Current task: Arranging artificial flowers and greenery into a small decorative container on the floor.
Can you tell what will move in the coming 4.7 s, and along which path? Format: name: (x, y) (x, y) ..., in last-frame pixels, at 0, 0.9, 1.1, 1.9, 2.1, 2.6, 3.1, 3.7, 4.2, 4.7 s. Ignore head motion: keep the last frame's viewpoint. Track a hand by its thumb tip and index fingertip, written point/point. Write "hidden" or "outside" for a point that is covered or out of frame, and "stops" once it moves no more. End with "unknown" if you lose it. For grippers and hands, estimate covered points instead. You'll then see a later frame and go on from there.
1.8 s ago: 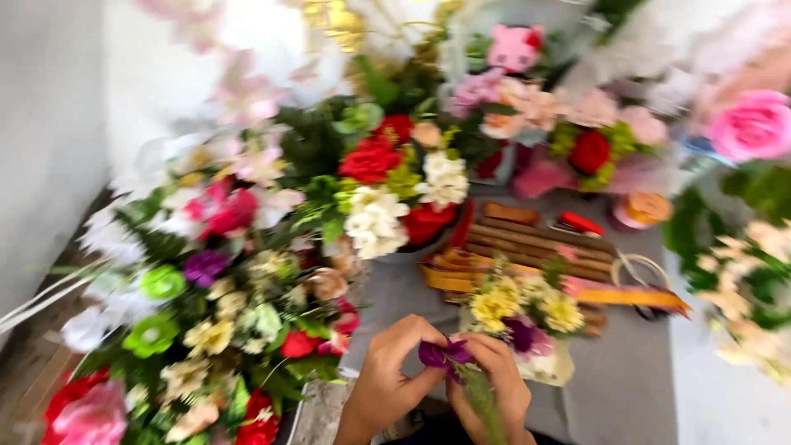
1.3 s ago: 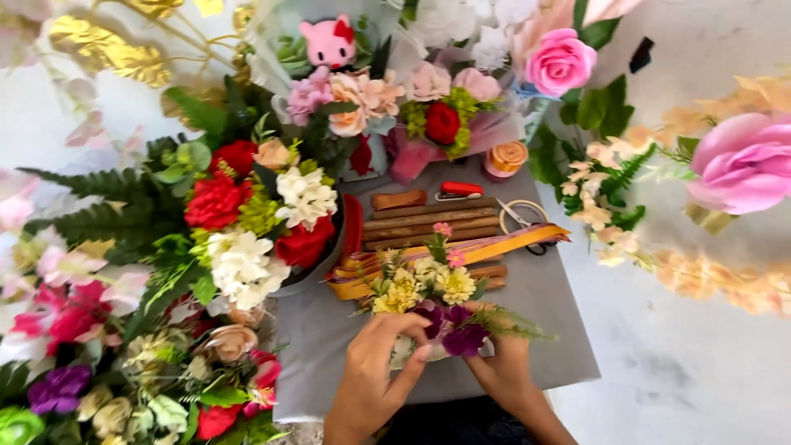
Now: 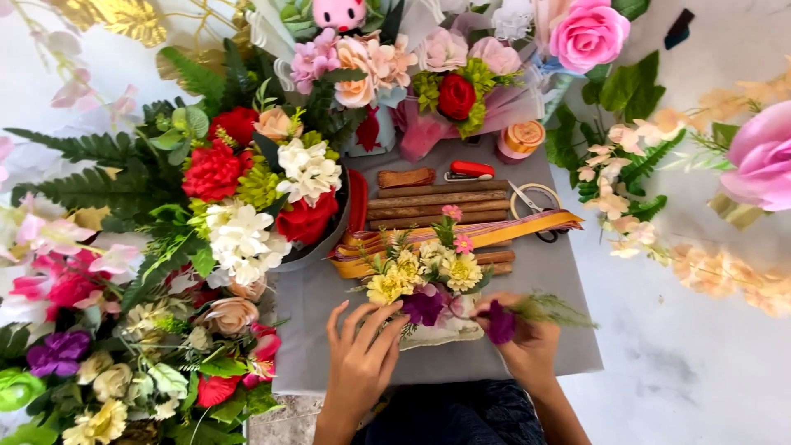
purple flower with feathery green sprig: (503, 320) (484, 300) (479, 316) (464, 321) (464, 320) (516, 336) (519, 337) (496, 361) (485, 352) (496, 344)
left hand: (398, 339)/(404, 318) (432, 312)/(431, 302) (429, 315)/(429, 301) (432, 315)/(430, 291) (414, 334)/(411, 324) (455, 354)/(441, 327) (441, 339)/(446, 315) (438, 327)/(447, 318) (430, 328)/(438, 317) (456, 340)/(453, 310)
right hand: (478, 326)/(487, 305) (468, 309)/(468, 296) (461, 322)/(462, 307) (450, 324)/(455, 307) (449, 319)/(453, 308) (488, 334)/(499, 328) (490, 338)/(499, 329) (456, 353)/(458, 345) (450, 345)/(449, 338) (461, 337)/(463, 329)

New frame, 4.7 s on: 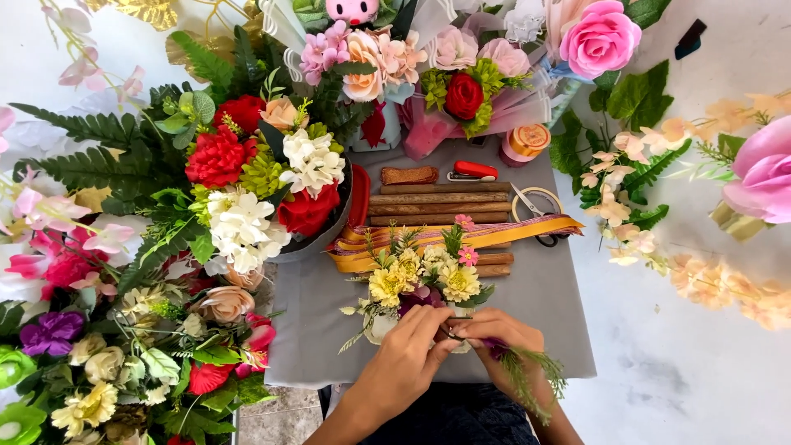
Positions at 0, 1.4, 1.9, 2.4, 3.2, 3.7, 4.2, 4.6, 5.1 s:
purple flower with feathery green sprig: (497, 350) (500, 372) (513, 339) (453, 343) (483, 333) (453, 332) (454, 326) (453, 319) (453, 314)
left hand: (457, 343)/(455, 313) (460, 343)/(459, 338) (460, 355)/(467, 371) (459, 366)/(451, 370) (436, 316)/(437, 293) (425, 305)/(425, 294) (359, 317)/(347, 276) (406, 355)/(376, 275) (410, 363)/(370, 278)
right hand: (461, 341)/(464, 333) (468, 350)/(495, 300) (474, 348)/(472, 337) (463, 359)/(457, 353) (467, 332)/(466, 310) (455, 323)/(447, 307) (467, 322)/(451, 304) (470, 334)/(463, 307) (466, 326)/(464, 299)

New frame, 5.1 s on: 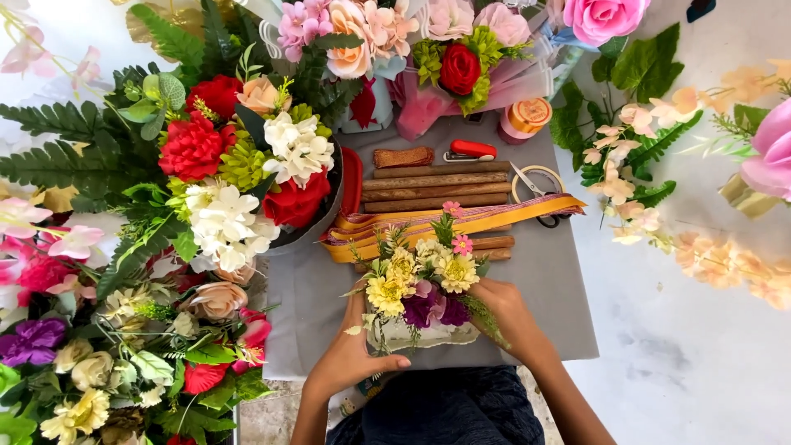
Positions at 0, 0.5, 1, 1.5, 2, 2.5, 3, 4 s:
left hand: (412, 365)/(367, 275) (416, 368)/(372, 280) (418, 365)/(374, 279) (409, 353)/(342, 283) (423, 312)/(426, 291) (423, 315)/(426, 292) (406, 303)/(337, 244) (412, 320)/(376, 258)
right hand: (470, 322)/(467, 294) (460, 311)/(454, 287) (459, 316)/(454, 290) (469, 314)/(462, 295) (458, 316)/(455, 285) (454, 310)/(453, 288) (453, 315)/(453, 288) (456, 302)/(462, 315)

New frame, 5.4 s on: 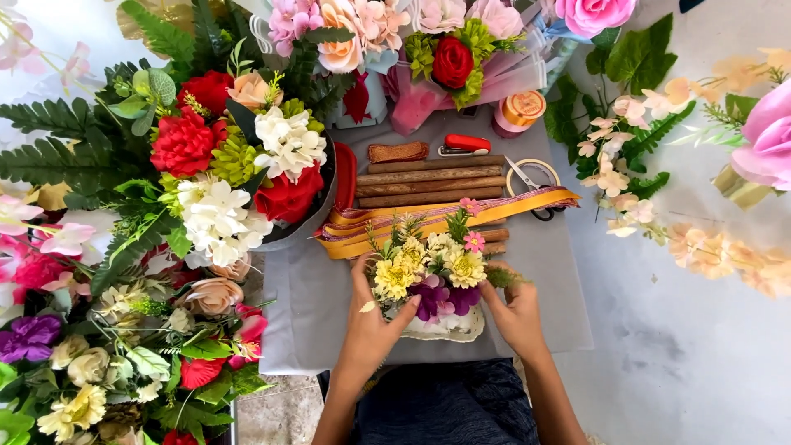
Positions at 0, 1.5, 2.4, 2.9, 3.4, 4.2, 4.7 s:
left hand: (417, 300)/(370, 251) (419, 304)/(351, 252) (389, 311)/(348, 250) (393, 310)/(353, 251) (408, 304)/(360, 255) (394, 293)/(357, 255) (410, 309)/(357, 256)
right hand: (479, 283)/(472, 269) (487, 325)/(495, 321) (443, 308)/(444, 298) (428, 299)/(440, 280) (436, 315)/(431, 304) (447, 316)/(470, 296) (477, 307)/(505, 275)

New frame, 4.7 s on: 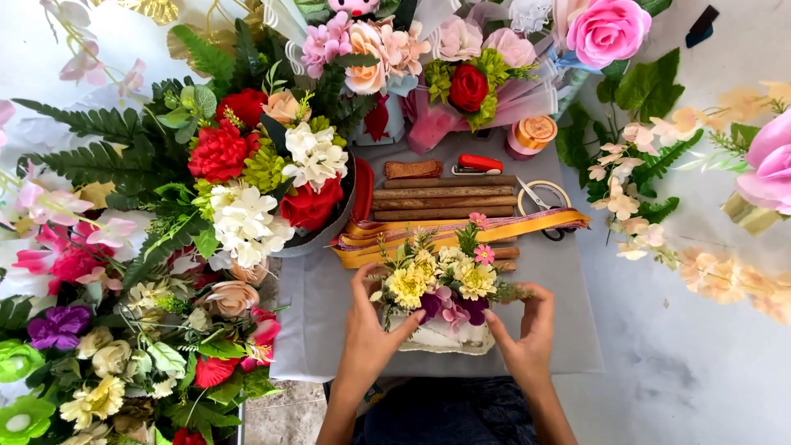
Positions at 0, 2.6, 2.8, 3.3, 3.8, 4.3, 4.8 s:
leafy sprig with small peach berries: hidden outside outside outside (54, 439) (185, 363) (206, 358)
thin feathery green sprig: hidden hidden hidden outside outside (83, 431) (84, 435)
left hand: (422, 315)/(374, 262) outside outside outside (58, 399)/(3, 399) (22, 396)/outside (38, 416)/(39, 410)

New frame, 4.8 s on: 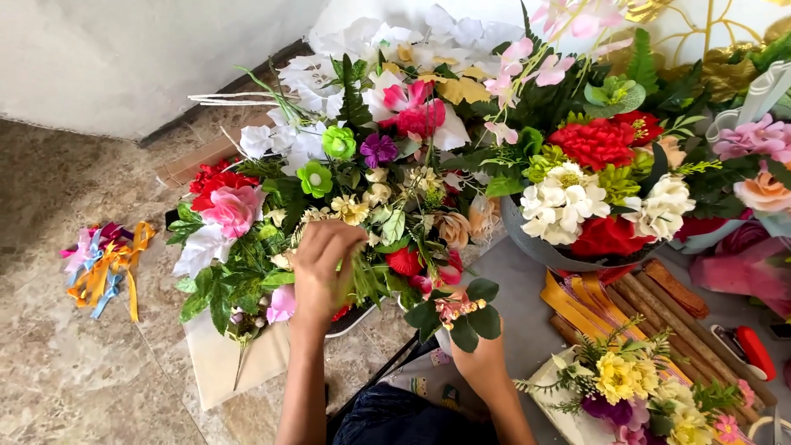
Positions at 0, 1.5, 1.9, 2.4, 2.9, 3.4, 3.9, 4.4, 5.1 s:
leafy sprig with small peach berries: (457, 311) (446, 291) (458, 289) (461, 287) (441, 257) (333, 188) (307, 191) stops
thin feathery green sprig: (365, 274) (279, 172) (274, 167) (290, 168) (291, 178) (277, 179) (272, 176) (207, 191) (248, 183)
dark purple flower: hidden hidden hidden hidden hidden hidden hidden (280, 231) (322, 214)
left hand: (359, 235)/(365, 234) (288, 221)/(266, 198) (281, 213)/(265, 198) (284, 218)/(278, 207) (308, 239)/(282, 217) (298, 235)/(281, 232) (303, 227)/(283, 232) (267, 226)/(249, 241) (303, 223)/(275, 225)
right hand: (451, 323)/(441, 295) (415, 287)/(399, 286) (426, 284)/(410, 282) (425, 285)/(418, 274) (402, 258)/(402, 241) (367, 181)/(343, 175) (334, 186)/(330, 169) (310, 241)/(299, 216) (336, 220)/(335, 221)

